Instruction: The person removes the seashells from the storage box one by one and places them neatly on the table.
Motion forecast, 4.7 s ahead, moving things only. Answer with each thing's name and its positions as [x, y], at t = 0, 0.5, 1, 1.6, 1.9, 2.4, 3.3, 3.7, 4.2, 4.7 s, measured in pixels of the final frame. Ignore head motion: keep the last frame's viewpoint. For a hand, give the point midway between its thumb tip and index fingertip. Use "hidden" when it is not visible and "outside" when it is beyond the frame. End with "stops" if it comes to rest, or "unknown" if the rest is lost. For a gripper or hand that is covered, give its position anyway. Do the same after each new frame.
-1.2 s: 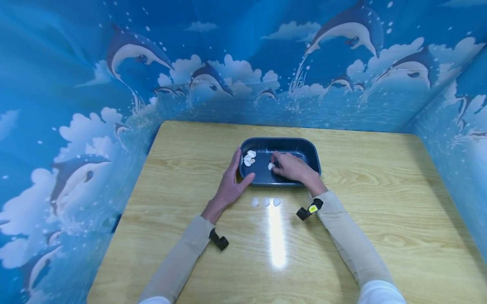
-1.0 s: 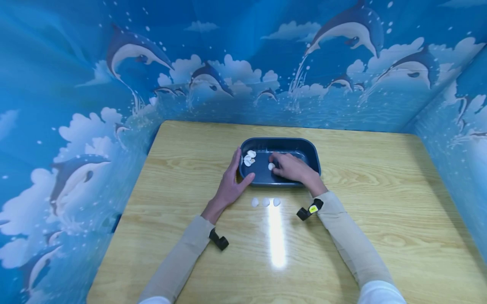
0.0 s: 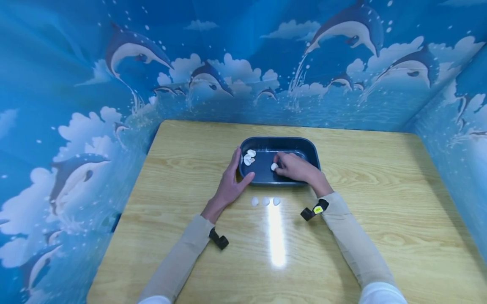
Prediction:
white seashell: [274, 167] [276, 167] [281, 167] [284, 173] [287, 177] [290, 184] [288, 202] stops
right hand: [273, 167] [276, 167] [280, 167] [284, 174] [287, 178] [290, 185] [287, 202] [288, 202] [284, 200] [277, 177]

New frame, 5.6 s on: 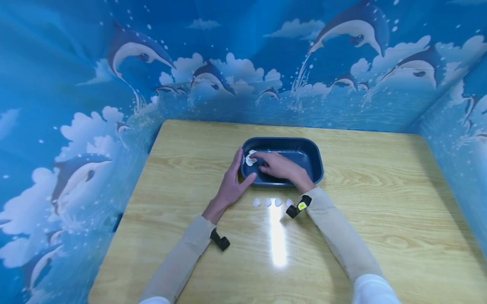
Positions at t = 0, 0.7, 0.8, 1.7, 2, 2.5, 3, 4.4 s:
white seashell: [250, 163] [250, 168] [251, 168] [257, 171] [259, 170] [263, 169] [264, 170] [269, 168]
right hand: [253, 162] [250, 169] [250, 170] [255, 171] [257, 171] [265, 168] [263, 170] [270, 169]

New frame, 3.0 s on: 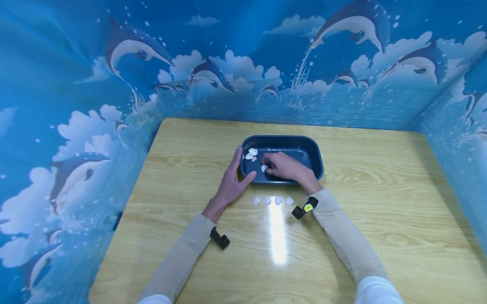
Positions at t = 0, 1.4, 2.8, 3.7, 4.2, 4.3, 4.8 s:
white seashell: [264, 169] [268, 167] [264, 198] [256, 216] stops
right hand: [262, 168] [270, 168] [265, 199] [257, 218] [255, 215] [256, 210] [268, 170]

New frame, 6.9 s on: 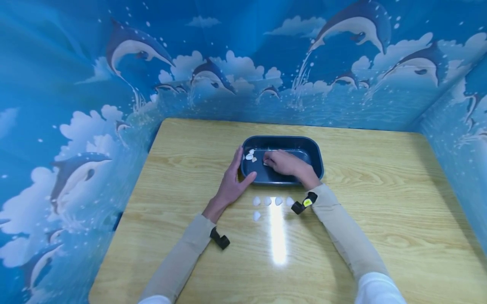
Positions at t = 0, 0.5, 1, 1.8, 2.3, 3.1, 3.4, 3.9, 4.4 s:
right hand: [263, 163] [264, 159] [269, 162] [268, 165] [270, 165] [270, 167] stops

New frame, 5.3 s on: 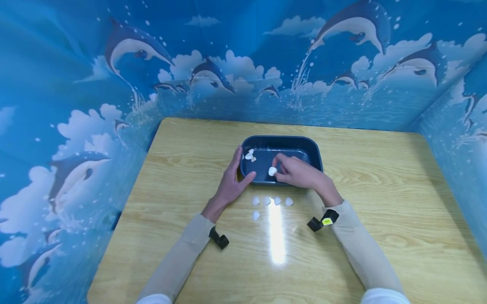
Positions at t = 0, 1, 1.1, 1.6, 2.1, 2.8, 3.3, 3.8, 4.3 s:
white seashell: [272, 171] [273, 192] [273, 195] [269, 213] stops
right hand: [273, 172] [274, 193] [275, 197] [270, 213] [269, 216] [270, 192] [262, 168] [251, 158] [250, 159]

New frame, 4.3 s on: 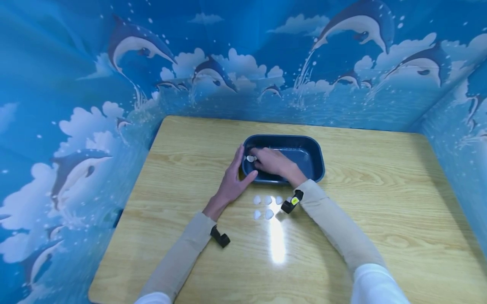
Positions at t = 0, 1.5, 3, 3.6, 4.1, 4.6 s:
white seashell: [250, 159] [261, 166] [268, 170] [273, 170] [276, 173] [282, 180]
right hand: [251, 159] [258, 163] [268, 169] [273, 170] [277, 174] [283, 182]

